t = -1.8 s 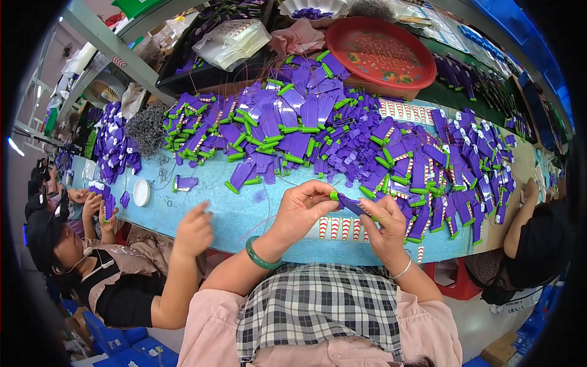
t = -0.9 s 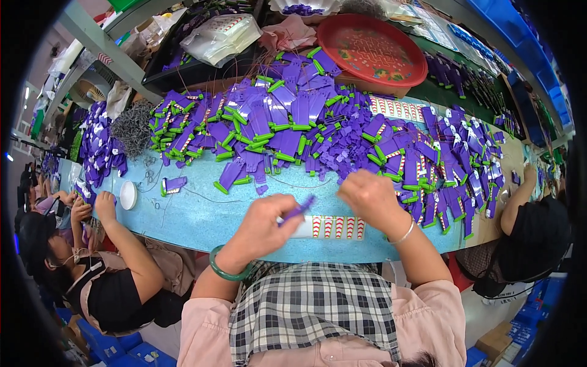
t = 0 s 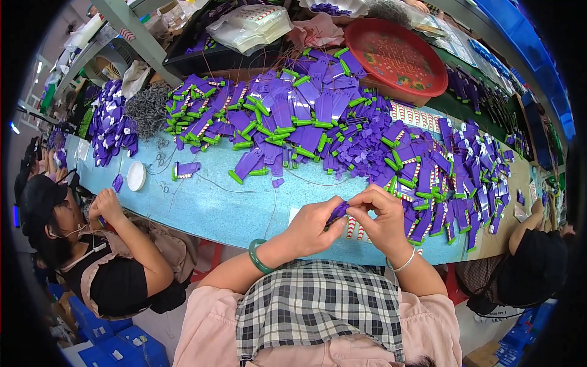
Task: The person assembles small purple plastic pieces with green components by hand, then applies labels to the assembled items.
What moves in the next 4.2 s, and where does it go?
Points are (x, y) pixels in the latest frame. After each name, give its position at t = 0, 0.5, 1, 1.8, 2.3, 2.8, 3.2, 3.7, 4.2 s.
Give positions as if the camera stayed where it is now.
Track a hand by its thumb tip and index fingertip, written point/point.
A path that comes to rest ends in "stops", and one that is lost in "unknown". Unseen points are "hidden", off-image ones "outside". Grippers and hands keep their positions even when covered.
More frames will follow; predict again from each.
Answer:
purple plastic wing with green tip: (308, 139) (308, 139) (310, 163) (312, 205) (319, 199) (322, 201) (325, 204) (334, 222) (333, 218)
red and white striped sticker: (328, 225) (328, 225) (328, 225) (328, 211) (334, 205) (336, 207) (339, 208) (329, 226) (344, 219)
left hand: (344, 221)/(341, 214) (357, 223)/(354, 223) (304, 148)/(301, 140) (325, 215)/(326, 216) (319, 211)/(329, 188) (321, 219)/(332, 192) (335, 221)/(340, 202) (334, 207)/(340, 234) (324, 220)/(324, 222)
right hand: (348, 212)/(349, 206) (351, 210)/(357, 210) (385, 176)/(389, 164) (339, 211)/(342, 200) (332, 209)/(337, 206) (333, 211)/(339, 206) (337, 213)/(344, 210) (325, 231)/(327, 207) (347, 203)/(338, 198)

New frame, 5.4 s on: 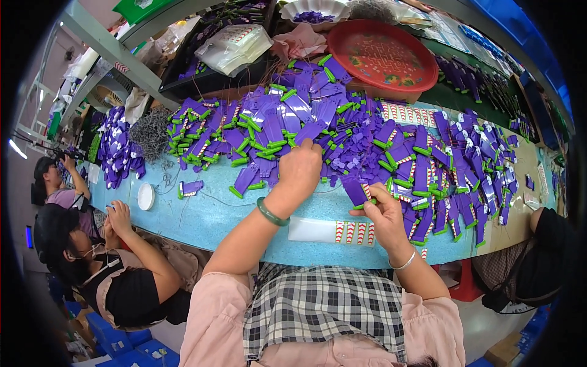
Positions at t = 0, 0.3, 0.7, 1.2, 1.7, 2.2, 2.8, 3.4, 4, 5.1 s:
purple plastic wing with green tip: (355, 192) (348, 195) (345, 221) (314, 231) (275, 195) (326, 207) (337, 219) (339, 236) hidden hidden
purple plastic wing with green tip: (308, 133) (308, 133) (308, 133) (308, 133) (308, 133) (308, 133) (308, 133) (308, 133) (317, 128) (321, 220)
red and white striped sticker: (366, 191) (361, 194) (353, 216) (326, 234) hidden hidden hidden (341, 243) hidden hidden
small purple insert with green tip: hidden (326, 187) (324, 218) hidden hidden hidden hidden hidden hidden hidden
left hand: (317, 162)/(314, 156) (320, 188)/(324, 180) (320, 222)/(325, 212) (327, 241)/(328, 232) (292, 202)/(290, 200) (328, 206)/(333, 204) (346, 224)/(345, 223) (345, 222)/(350, 235) (322, 153)/(318, 141) (334, 227)/(334, 226)
right hand: (365, 202)/(358, 189) (359, 208)/(358, 187) (359, 228)/(348, 212) (340, 242)/(342, 232) (377, 186)/(378, 182) (358, 205)/(360, 201) (348, 217)/(348, 211) (355, 202)/(347, 214) (426, 145)/(429, 138) (343, 224)/(345, 217)

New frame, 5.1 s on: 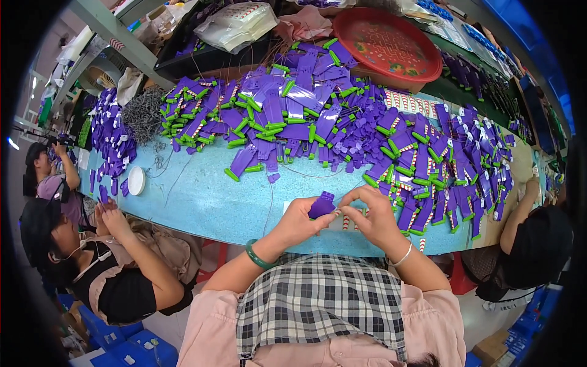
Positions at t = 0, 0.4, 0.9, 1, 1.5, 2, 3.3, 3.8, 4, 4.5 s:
purple plastic wing with green tip: (321, 206) (317, 192) (321, 194) (322, 194) (326, 206) (332, 237) (363, 184) (344, 190) (344, 194) (340, 199)
red and white striped sticker: (338, 212) (336, 199) (336, 200) (337, 200) (341, 208) (333, 238) (373, 185) (348, 200) (342, 208) (337, 214)
left hand: (334, 214)/(333, 213) (321, 200)/(328, 183) (322, 210)/(332, 185) (326, 213)/(334, 187) (337, 217)/(343, 206) (341, 217)/(348, 236) (333, 183)/(332, 177) (340, 206)/(346, 176) (332, 202)/(344, 166) (327, 216)/(345, 166)
right hand: (343, 211)/(346, 204) (334, 204)/(340, 204) (333, 206)/(341, 204) (334, 207)/(341, 204) (337, 210)/(349, 205) (343, 214)/(323, 211) (359, 198)/(358, 185) (360, 202)/(361, 194) (353, 223)/(353, 215) (351, 233)/(348, 227)

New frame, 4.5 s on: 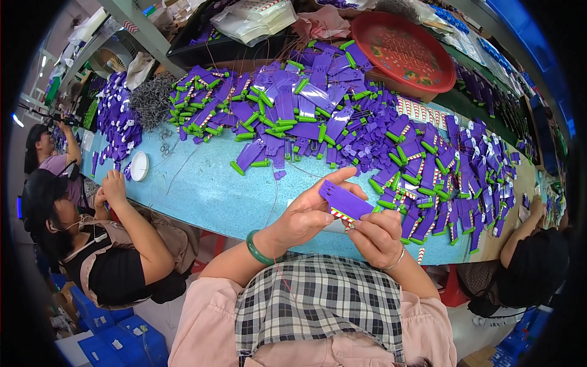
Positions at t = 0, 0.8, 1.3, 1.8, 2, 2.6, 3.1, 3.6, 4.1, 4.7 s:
purple plastic wing with green tip: (347, 202) (337, 202) (341, 210) (343, 212) (384, 188) (358, 196) (354, 203) (345, 209) (352, 201) (344, 207)
red and white striped sticker: (342, 216) (348, 200) (352, 207) (354, 211) (393, 188) (369, 196) (366, 202) (356, 206) (364, 200) hidden
small purple insert with green tip: hidden hidden hidden hidden hidden hidden hidden hidden (304, 163) (326, 199)
left hand: (332, 218)/(354, 169) (332, 189)/(346, 187) (337, 198)/(352, 195) (340, 201)/(352, 195) (322, 169)/(328, 158) (308, 149)/(310, 146) (291, 145)/(300, 139) (295, 161)/(302, 153) (315, 170)/(313, 160) (325, 207)/(330, 194)
right hand: (353, 236)/(351, 230) (358, 208)/(342, 207) (350, 215)/(344, 217) (353, 213)/(343, 210) (380, 202)/(376, 185) (362, 210)/(358, 187) (360, 216)/(355, 197) (353, 220)/(346, 204) (356, 215)/(352, 195) (359, 215)/(353, 198)

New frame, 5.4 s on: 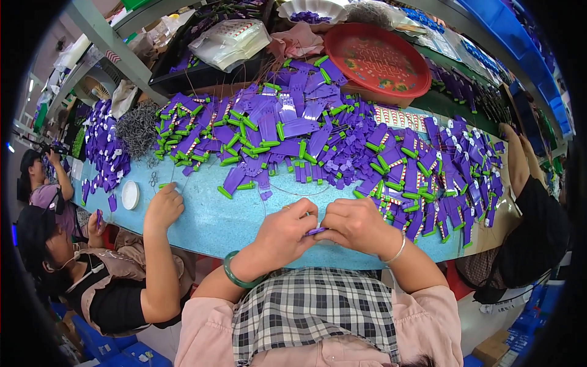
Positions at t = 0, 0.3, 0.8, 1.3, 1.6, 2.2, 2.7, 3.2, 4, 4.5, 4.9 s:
purple plastic wing with green tip: (316, 231) (255, 191) (303, 200) (324, 222) (329, 225) (392, 178) hidden hidden hidden hidden hidden
purple plastic wing with green tip: (318, 141) (318, 141) (318, 141) (318, 141) (318, 141) (318, 141) (302, 188) (310, 217) (312, 205) (316, 207) (317, 210)
white sticker backing strip: (318, 234) (318, 234) (318, 234) (318, 234) (318, 234) (318, 234) (316, 235) (317, 236) (293, 236) (273, 235) (273, 235)
red and white striped sticker: (338, 235) (338, 235) (338, 235) (338, 235) (338, 235) (338, 235) (338, 234) (336, 228) (330, 213) stops
small purple plastic connector: hidden hidden (336, 194) (331, 214) hidden hidden hidden hidden hidden hidden hidden
left hand: (318, 238)/(310, 229) (268, 198)/(268, 194) (306, 203)/(311, 198) (332, 226)/(329, 222) (339, 227)/(335, 233) (323, 170)/(321, 156) (290, 197)/(298, 187) (312, 229)/(312, 221) (314, 215)/(320, 195) (317, 226)/(325, 197) (327, 229)/(331, 205)
right hand: (324, 232)/(331, 224) (339, 172)/(339, 169) (339, 193)/(340, 193) (332, 216)/(340, 215) (332, 217)/(342, 216) (399, 154)/(405, 152) (339, 233)/(341, 225) (331, 230)/(333, 226) (329, 218)/(334, 218) (328, 221)/(335, 218) (329, 224)/(337, 222)

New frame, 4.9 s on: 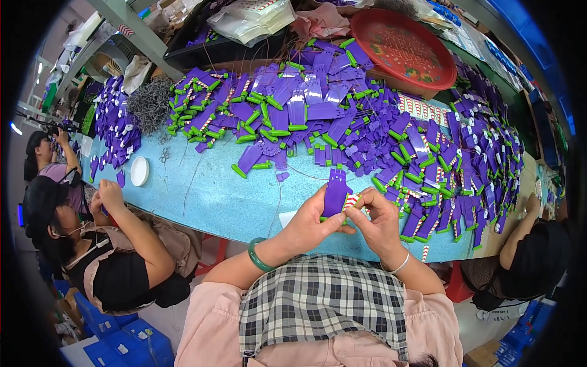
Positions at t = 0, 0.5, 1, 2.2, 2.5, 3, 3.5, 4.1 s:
purple plastic wing with green tip: (336, 195) (340, 203) (353, 228) (360, 202) (357, 196) (335, 210) (354, 187) (355, 200)
red and white striped sticker: (350, 202) (355, 209) (354, 233) (365, 201) (367, 195) (347, 202) (356, 202) (365, 201)
small purple insert with green tip: hidden hidden hidden hidden hidden hidden (348, 205) (330, 192)
left hand: (345, 216)/(350, 192) (345, 215)/(354, 201) (353, 213)/(355, 228) (338, 200)/(338, 194) (311, 161)/(317, 154) (335, 211)/(337, 204) (340, 210)/(343, 200) (325, 192)/(330, 183)
right hand: (346, 211)/(354, 210) (347, 212)/(358, 203) (361, 206)/(337, 205) (359, 212)/(361, 203) (361, 208)/(356, 184) (345, 217)/(338, 198) (359, 200)/(347, 188) (360, 212)/(363, 192)

